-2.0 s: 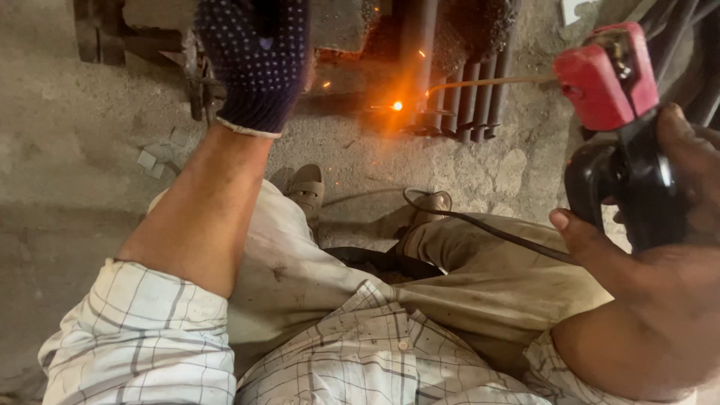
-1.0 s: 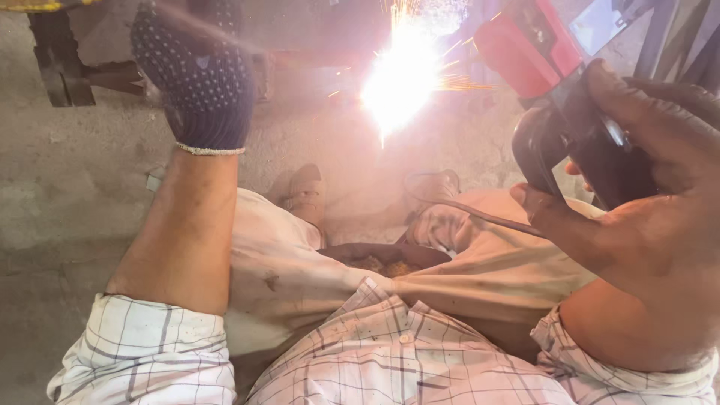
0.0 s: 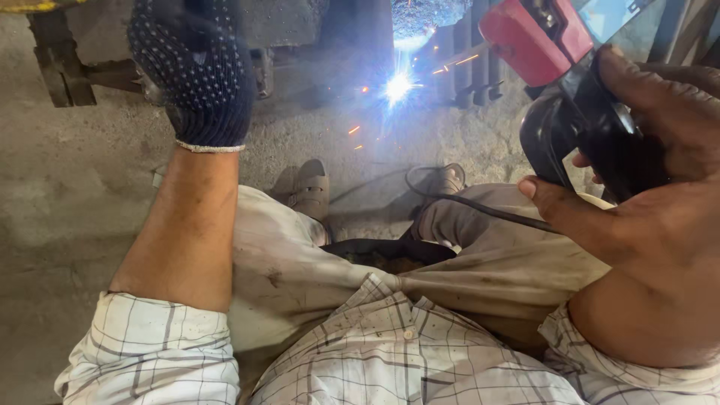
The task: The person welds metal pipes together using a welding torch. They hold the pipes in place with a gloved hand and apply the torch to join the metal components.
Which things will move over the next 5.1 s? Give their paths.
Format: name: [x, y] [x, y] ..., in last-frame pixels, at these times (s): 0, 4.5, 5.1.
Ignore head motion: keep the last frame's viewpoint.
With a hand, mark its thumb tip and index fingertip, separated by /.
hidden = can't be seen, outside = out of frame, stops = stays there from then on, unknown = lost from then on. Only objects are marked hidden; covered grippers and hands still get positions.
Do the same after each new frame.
red and black electrode holder: [574, 96] [530, 182] [559, 136]
dark steel pipe: [375, 36] [375, 36] outside
left hand: [216, 2]/outside outside/[260, 4] outside
right hand: [526, 187]/[591, 77] [486, 187]/[521, 160] [581, 117]/[561, 120]

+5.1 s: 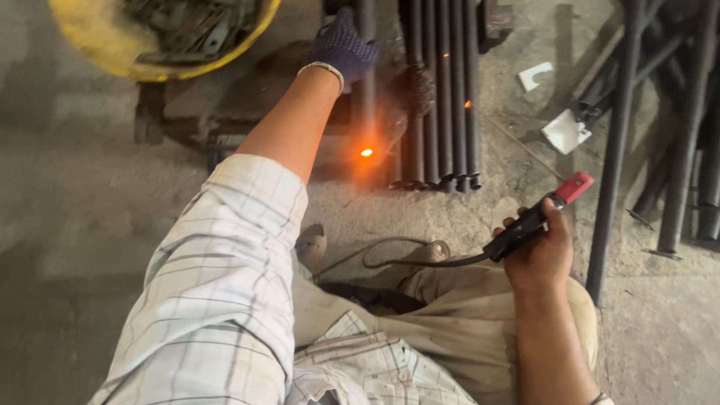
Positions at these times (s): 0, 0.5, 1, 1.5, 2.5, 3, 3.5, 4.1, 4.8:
red and black electrode holder: [538, 217] [540, 238] [533, 255] [555, 288] [560, 292] [556, 266] [529, 233] [539, 231] [553, 208]
dark steel pipe: [364, 51] [350, 1] outside outside hidden hidden outside stops
dark steel pipe: hidden hidden [424, 12] [424, 12] [394, 112] [400, 106] outside outside outside
left hand: [375, 44]/[346, 11] [349, 38]/[350, 26] [379, 8]/outside outside [397, 195]/[375, 180] [402, 184]/[388, 179] [447, 41]/[446, 48] [381, 138]/[378, 151] [402, 157]/[400, 150]
right hand: [552, 203]/[539, 206] [553, 224]/[540, 225] [545, 242]/[539, 244] [568, 275]/[559, 281] [564, 283]/[560, 287] [557, 259]/[556, 263] [526, 219]/[532, 223] [540, 215]/[544, 216] [546, 193]/[556, 197]

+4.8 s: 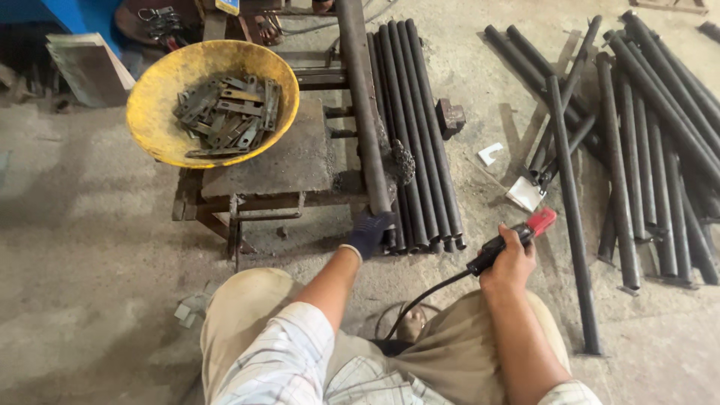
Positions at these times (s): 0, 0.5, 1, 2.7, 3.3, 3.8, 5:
red and black electrode holder: [512, 241] [499, 231] [502, 228] [500, 229] [494, 223] [494, 222] [500, 218]
dark steel pipe: [362, 101] [359, 136] [356, 148] [367, 148] stops
left hand: [393, 218]/[391, 213] [367, 205]/[374, 193] [362, 193]/[368, 187] [238, 130]/[225, 123] [221, 142]/[214, 138] unknown
right hand: [504, 230]/[513, 232] [492, 219]/[497, 220] [496, 217]/[500, 216] [493, 220]/[497, 220] [487, 215]/[489, 214] [488, 215]/[490, 213] [493, 210]/[496, 208]

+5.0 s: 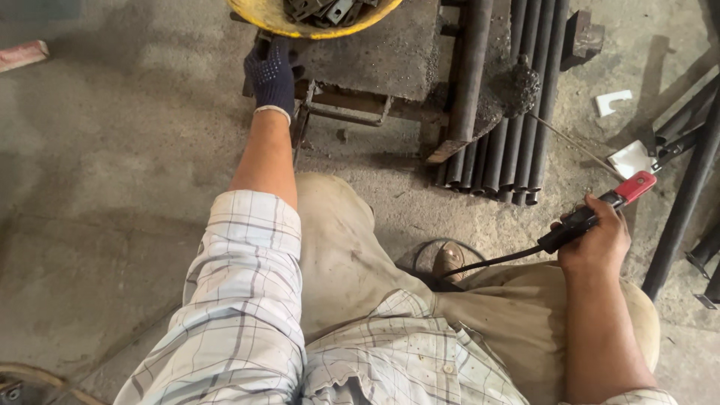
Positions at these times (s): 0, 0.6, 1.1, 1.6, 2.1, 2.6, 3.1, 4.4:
red and black electrode holder: [596, 211] [598, 208] [600, 199] [608, 187] [613, 192] [551, 217] [536, 216] [525, 219]
flat metal bracket: [264, 40] [279, 64] [351, 128] [443, 99] [449, 111] [454, 121] [458, 130] [460, 131]
left hand: [283, 33]/[286, 33] [259, 39]/[250, 48] [334, 87]/[323, 83] [441, 126]/[440, 125] [415, 132]/[421, 127] [416, 129]/[422, 124] stops
right hand: [592, 199]/[595, 198] [592, 196]/[594, 195] [593, 189]/[599, 191] [598, 181]/[605, 180] [594, 187]/[613, 178] [503, 230]/[557, 196] [489, 232]/[545, 196] [479, 236]/[538, 192]

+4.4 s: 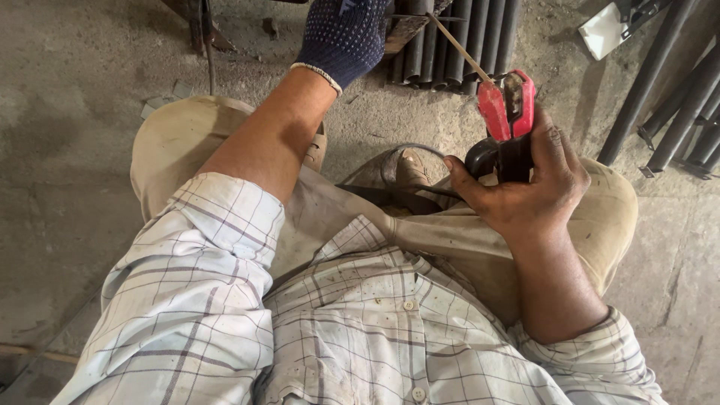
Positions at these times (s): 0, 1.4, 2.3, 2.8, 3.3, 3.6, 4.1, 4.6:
red and black electrode holder: [507, 135] [507, 135] [503, 132] [507, 132] [528, 124] [535, 120] [602, 77] [571, 21]
flat metal bracket: [428, 17] [428, 16] hidden hidden hidden [419, 20] [428, 57] [428, 57]
right hand: [451, 158]/[526, 99] [453, 160]/[529, 106] [450, 155]/[519, 100] [451, 155]/[525, 100] [465, 144]/[543, 90] [468, 144]/[530, 106] [537, 106]/[610, 31] [514, 90]/outside

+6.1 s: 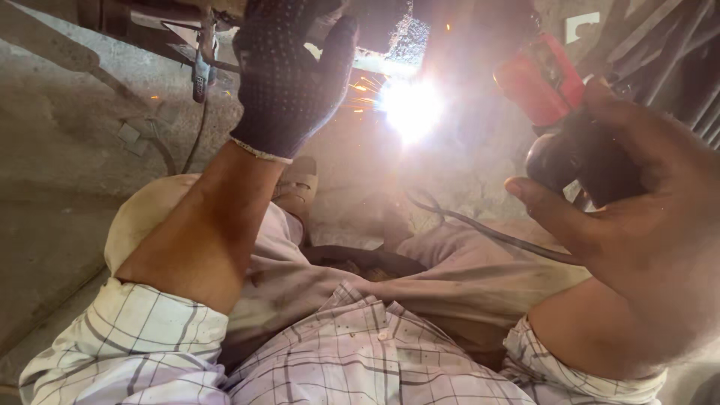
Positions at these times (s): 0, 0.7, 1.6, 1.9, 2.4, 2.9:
red and black electrode holder: [568, 126] [574, 120] [606, 115] [594, 111] [604, 113] [603, 115]
left hand: [351, 14]/outside [356, 19]/outside [341, 30]/outside [331, 27]/outside [331, 34]/outside [326, 40]/outside
right hand: [518, 186]/[566, 95] [526, 178]/[589, 89] [532, 165]/[612, 83] [541, 159]/[626, 79] [547, 161]/[598, 98] [554, 164]/[620, 77]

